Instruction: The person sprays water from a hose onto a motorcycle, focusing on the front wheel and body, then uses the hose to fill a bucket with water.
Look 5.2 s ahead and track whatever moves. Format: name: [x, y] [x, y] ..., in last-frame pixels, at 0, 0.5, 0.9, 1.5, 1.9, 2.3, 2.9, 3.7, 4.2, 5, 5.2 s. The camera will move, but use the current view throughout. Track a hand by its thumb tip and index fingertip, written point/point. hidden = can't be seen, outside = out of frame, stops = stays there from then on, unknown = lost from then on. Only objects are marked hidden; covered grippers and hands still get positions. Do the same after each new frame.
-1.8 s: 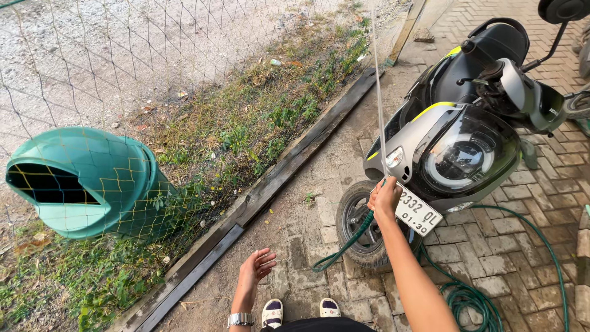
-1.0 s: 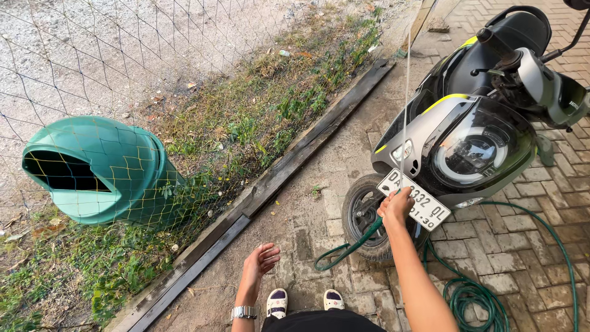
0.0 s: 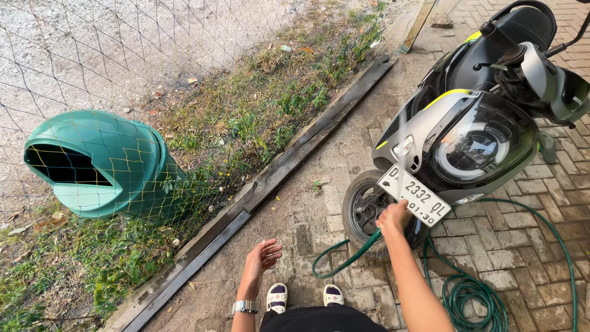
green garden hose: [373, 239] [369, 253] [368, 233] [352, 226] [352, 216] [343, 248] [353, 266] [349, 245] [353, 253] outside outside
left hand: [261, 242]/[275, 241] [260, 243]/[274, 242] [259, 243]/[273, 241] [229, 246]/[245, 239] [226, 248]/[242, 240] [227, 253]/[242, 245] [238, 255]/[254, 249] [236, 260]/[251, 254] [240, 256]/[255, 251] [276, 232]/[289, 240] [289, 236]/[301, 245]
right hand: [401, 200]/[393, 209] [384, 208]/[380, 220] [383, 187]/[376, 198] [349, 178]/[349, 193] [360, 171]/[356, 182] [332, 200]/[333, 217] [358, 222]/[357, 236] [355, 199]/[353, 212] [366, 208]/[361, 221] outside outside

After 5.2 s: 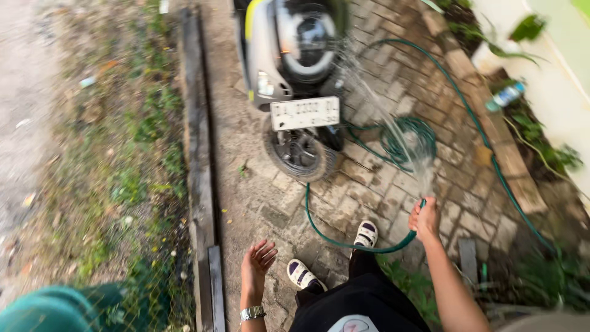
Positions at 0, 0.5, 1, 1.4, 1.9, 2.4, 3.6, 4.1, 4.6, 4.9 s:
green garden hose: [407, 240] [542, 261] outside outside outside [553, 137] [577, 101] outside outside outside
left hand: [251, 247]/[267, 240] [317, 204]/[329, 203] [431, 169]/[439, 176] [461, 145]/[468, 156] [479, 93]/[482, 106] [525, 82]/[526, 92] [559, 59]/[555, 60] [533, 57]/[527, 60] [539, 44]/[534, 50] [560, 17]/[555, 25]
right hand: [429, 196]/[422, 209] [587, 225]/[571, 234] outside outside outside [566, 108]/[554, 118] [578, 64]/[570, 76] outside outside outside

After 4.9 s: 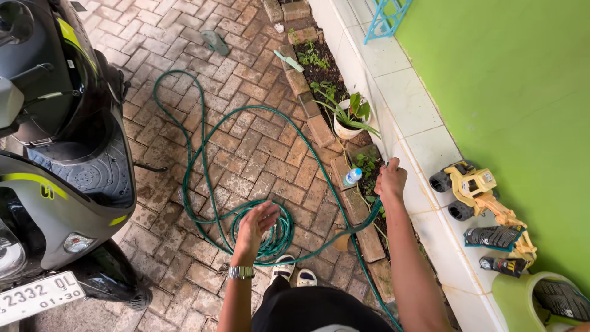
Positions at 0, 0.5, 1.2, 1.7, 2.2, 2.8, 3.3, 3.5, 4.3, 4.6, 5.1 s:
green garden hose: [374, 211] [355, 219] [344, 222] [351, 234] [336, 237] [336, 225] [364, 230] [384, 240] [377, 242] [378, 240] [382, 241]
left hand: [257, 207]/[269, 203] [246, 197]/[259, 193] [272, 201]/[286, 201] [267, 210]/[281, 208] [275, 214]/[288, 214] [266, 217]/[280, 215] [267, 217]/[280, 215] [271, 218]/[285, 217] [273, 221]/[284, 219] stops
right hand: [393, 159]/[384, 173] [371, 170]/[367, 185] [363, 182]/[355, 193] [370, 193]/[363, 205] [363, 196]/[354, 210] [367, 186]/[358, 198] [406, 201]/[397, 212] [436, 222]/[421, 229] [419, 211]/[407, 220] [418, 205]/[407, 216] [418, 204]/[410, 216]

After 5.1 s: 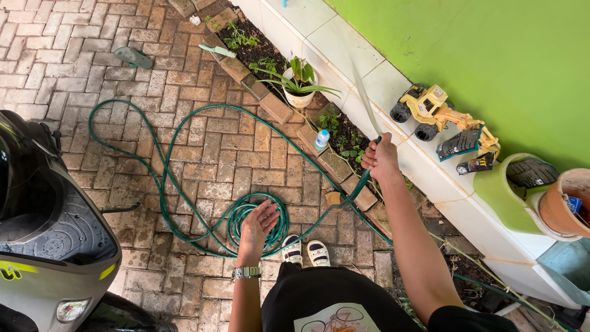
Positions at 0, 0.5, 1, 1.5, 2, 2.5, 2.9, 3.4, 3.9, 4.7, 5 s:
green garden hose: [362, 181] [360, 182] [363, 186] [372, 205] [382, 226] [386, 253] [397, 268] [389, 240] [374, 209] [359, 189] [357, 184]
left hand: [257, 207]/[270, 201] [256, 207]/[268, 201] [255, 208]/[268, 201] [266, 206]/[278, 202] [277, 205]/[287, 203] [290, 206]/[300, 206] [297, 206]/[307, 206] [287, 205]/[299, 204] [266, 208]/[279, 204] [250, 212]/[262, 206] [249, 212]/[262, 205]
right hand: [382, 134]/[378, 148] [378, 132]/[374, 147] [380, 138]/[375, 153] [409, 171]/[396, 181] [419, 196]/[406, 205] [420, 220]/[408, 231] [442, 250]/[427, 255] [425, 207]/[411, 218] [398, 167]/[389, 181] [370, 140]/[366, 155] [366, 133]/[364, 148]

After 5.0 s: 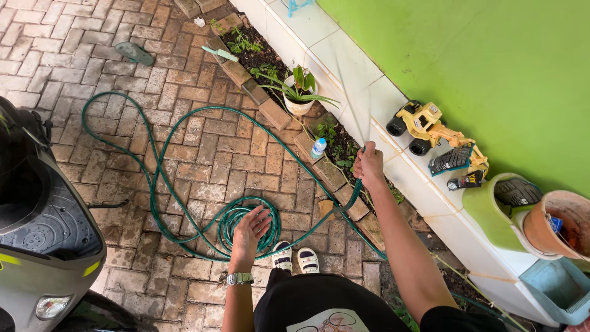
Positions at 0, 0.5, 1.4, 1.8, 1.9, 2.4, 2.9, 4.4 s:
green garden hose: [356, 191] [351, 190] [334, 197] [349, 219] [352, 226] [368, 261] [384, 317] outside
right hand: [367, 143]/[365, 157] [360, 140]/[358, 155] [336, 149]/[334, 163] [346, 169]/[346, 187] [350, 177]/[347, 193] [372, 213]/[369, 228] [409, 283]/[400, 295] [423, 301]/[423, 313]

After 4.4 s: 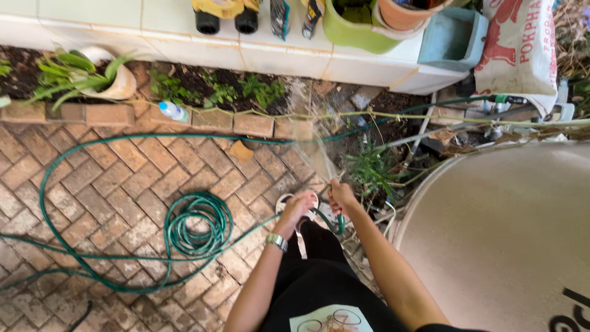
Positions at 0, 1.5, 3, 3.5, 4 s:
green garden hose: [341, 222] [306, 179] [356, 101] [325, 113] [295, 132]
left hand: [306, 194]/[312, 191] [296, 167]/[312, 173] [359, 106]/[351, 111] [329, 124]/[318, 113] [298, 138]/[296, 146]
right hand: [332, 182]/[336, 194] [310, 144]/[302, 155] [361, 78]/[353, 71] [324, 93]/[318, 88] [284, 112]/[276, 107]

